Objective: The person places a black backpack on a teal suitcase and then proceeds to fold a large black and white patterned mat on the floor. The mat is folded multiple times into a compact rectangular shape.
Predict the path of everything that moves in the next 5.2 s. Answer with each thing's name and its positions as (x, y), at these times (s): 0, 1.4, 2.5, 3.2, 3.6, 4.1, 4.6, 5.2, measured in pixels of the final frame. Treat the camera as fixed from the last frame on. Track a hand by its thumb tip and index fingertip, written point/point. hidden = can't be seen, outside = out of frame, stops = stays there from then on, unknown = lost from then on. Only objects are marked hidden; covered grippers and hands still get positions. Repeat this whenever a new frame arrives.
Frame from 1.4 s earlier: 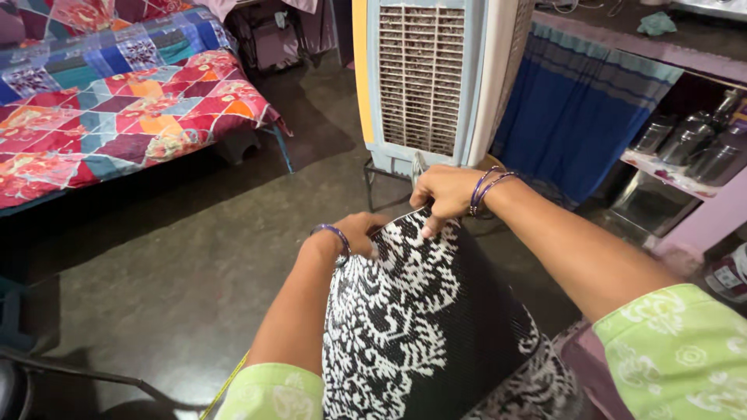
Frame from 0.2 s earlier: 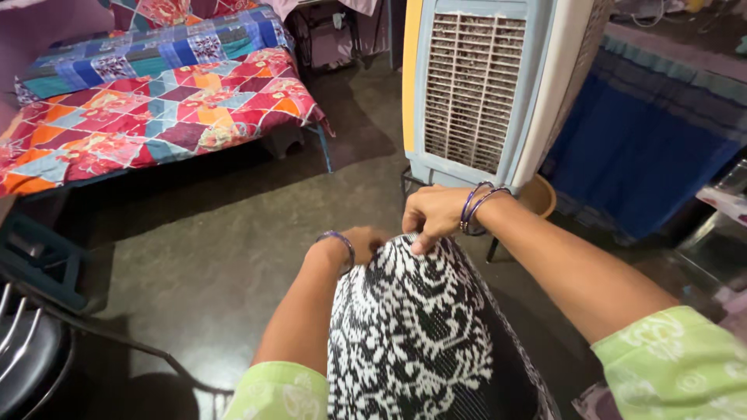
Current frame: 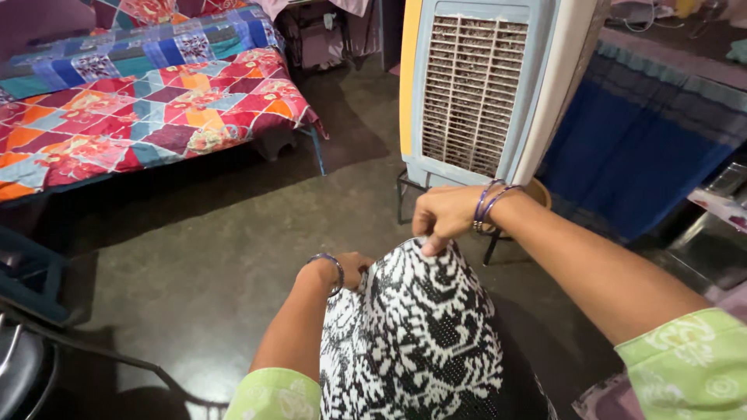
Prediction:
black and white patterned mat: (414, 338) (330, 249) (312, 248) (276, 243) (251, 240) (225, 227) (257, 215) (273, 208)
left hand: (365, 290)/(375, 276) (323, 179)/(319, 176) (280, 185)/(280, 166) (251, 175)/(262, 131) (234, 159)/(251, 139) (199, 143)/(214, 125) (226, 185)/(228, 172) (264, 193)/(262, 180)
right hand: (428, 256)/(439, 240) (363, 176)/(357, 173) (328, 189)/(327, 180) (275, 170)/(270, 155) (281, 187)/(270, 168) (268, 193)/(277, 176) (259, 182)/(261, 171) (271, 194)/(273, 183)

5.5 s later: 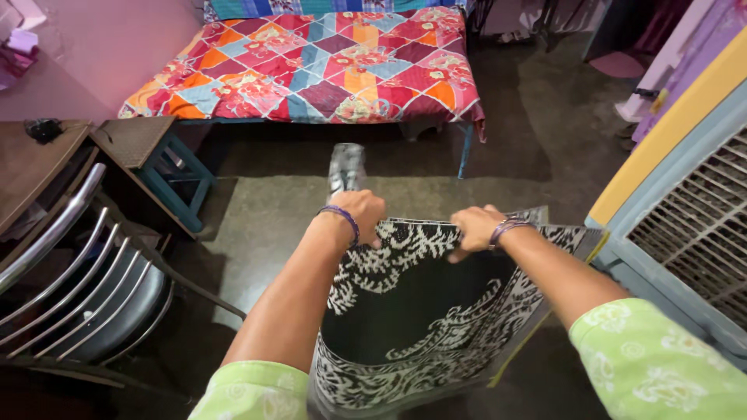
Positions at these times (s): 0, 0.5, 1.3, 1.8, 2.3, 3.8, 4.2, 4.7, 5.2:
black and white patterned mat: (414, 303) (422, 310) (417, 304) (432, 315) (403, 306) (409, 314) (395, 269) (363, 186) (330, 178)
left hand: (375, 247)/(372, 225) (395, 270)/(402, 250) (375, 284)/(369, 259) (389, 265)/(372, 248) (361, 246)/(358, 212) (412, 228)/(410, 208) (387, 223)/(369, 193) (270, 162)/(274, 156) (256, 107)/(262, 103)
right hand: (456, 261)/(460, 237) (410, 276)/(412, 257) (409, 273)/(417, 251) (448, 259)/(454, 231) (449, 235)/(461, 226) (404, 202)/(401, 213) (425, 138)/(423, 132) (431, 47)/(425, 35) (407, 54)/(403, 46)

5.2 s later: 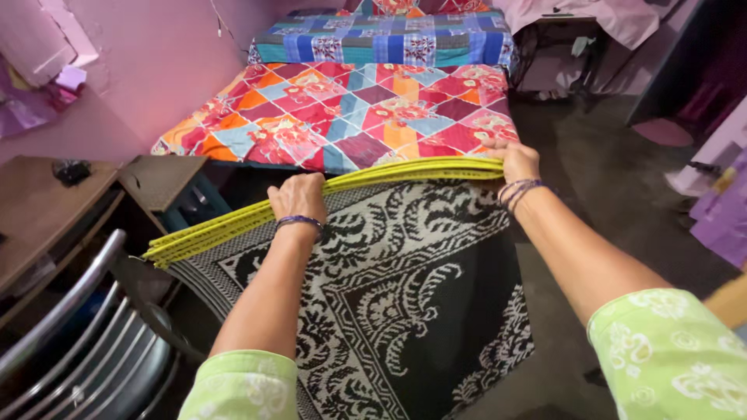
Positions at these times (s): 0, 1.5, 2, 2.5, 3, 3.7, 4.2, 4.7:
black and white patterned mat: (385, 286) (401, 335) (408, 365) (416, 372) (414, 379) (416, 370) (414, 374) (405, 385)
left hand: (311, 196)/(319, 191) (388, 392)/(394, 388) (407, 384)/(412, 380) (398, 397)/(403, 383) (375, 396)/(379, 391) (389, 375)/(390, 364) (402, 385)/(405, 366) outside
right hand: (490, 152)/(486, 143) (496, 374)/(490, 372) (497, 388)/(513, 402) (498, 395)/(504, 383) (499, 390)/(509, 375) (495, 373)/(507, 356) (474, 392)/(473, 373) outside/(468, 410)

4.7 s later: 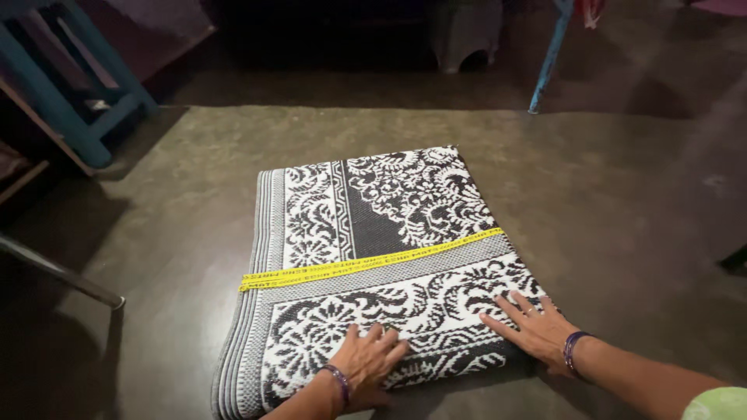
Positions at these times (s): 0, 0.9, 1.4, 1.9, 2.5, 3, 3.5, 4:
black and white patterned mat: (376, 280) (405, 300) (402, 304) (405, 314) (415, 297) (420, 293) (415, 303) (406, 298)
left hand: (393, 397)/(400, 340) (362, 346)/(364, 341) (372, 304)/(370, 295) (372, 294)/(356, 278) (374, 275)/(381, 244) (390, 320)/(387, 313) (398, 338)/(393, 322) (392, 336)/(396, 308)
right hand: (548, 367)/(487, 315) (584, 303)/(566, 297) (521, 278)/(506, 259) (489, 283)/(499, 272) (495, 269)/(483, 238) (492, 307)/(491, 287) (484, 315)/(480, 297) (480, 351)/(470, 308)

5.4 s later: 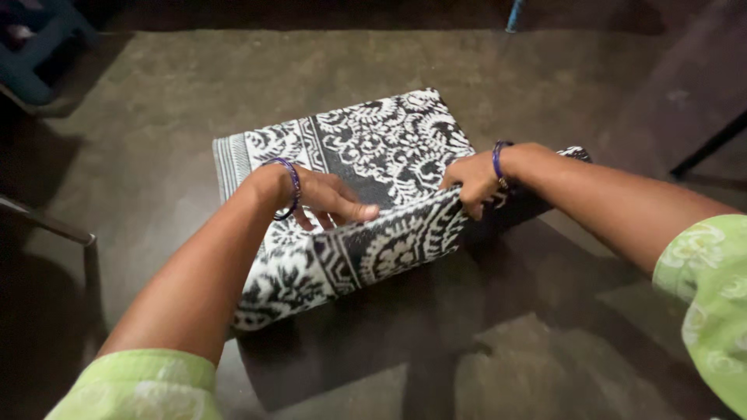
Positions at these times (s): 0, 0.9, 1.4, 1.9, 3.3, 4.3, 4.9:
black and white patterned mat: (373, 210) (371, 191) (368, 190) (375, 193) (386, 235) (390, 239) (375, 206)
left hand: (374, 215)/(358, 219) (338, 199)/(325, 174) (291, 200)/(274, 194) (239, 224)/(221, 223) (324, 221)/(315, 180) (324, 230)/(323, 217) (311, 209)/(303, 183)
right hand: (479, 215)/(452, 205) (428, 188)/(422, 161) (428, 228)/(416, 176) (463, 245)/(411, 196) (430, 197)/(414, 157) (433, 205)/(420, 195) (417, 169)/(399, 156)

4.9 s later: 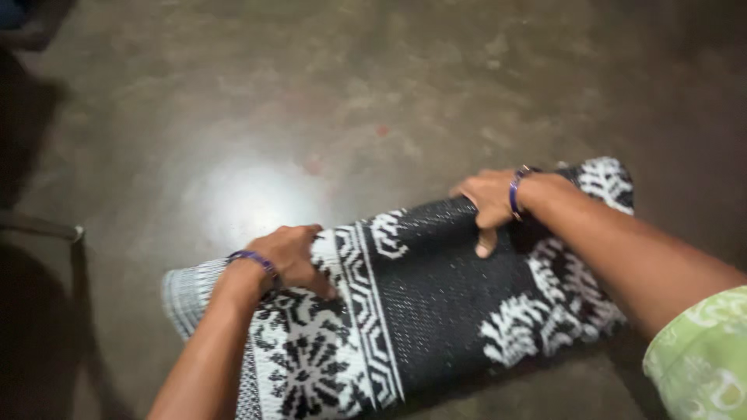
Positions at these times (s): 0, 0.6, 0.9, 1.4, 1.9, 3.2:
black and white patterned mat: (420, 297) (392, 314) outside hidden hidden hidden
left hand: (327, 298)/(319, 240) outside/(267, 327) outside unknown
right hand: (492, 251)/(461, 212) (481, 284)/(438, 244) (506, 387)/(421, 341) unknown

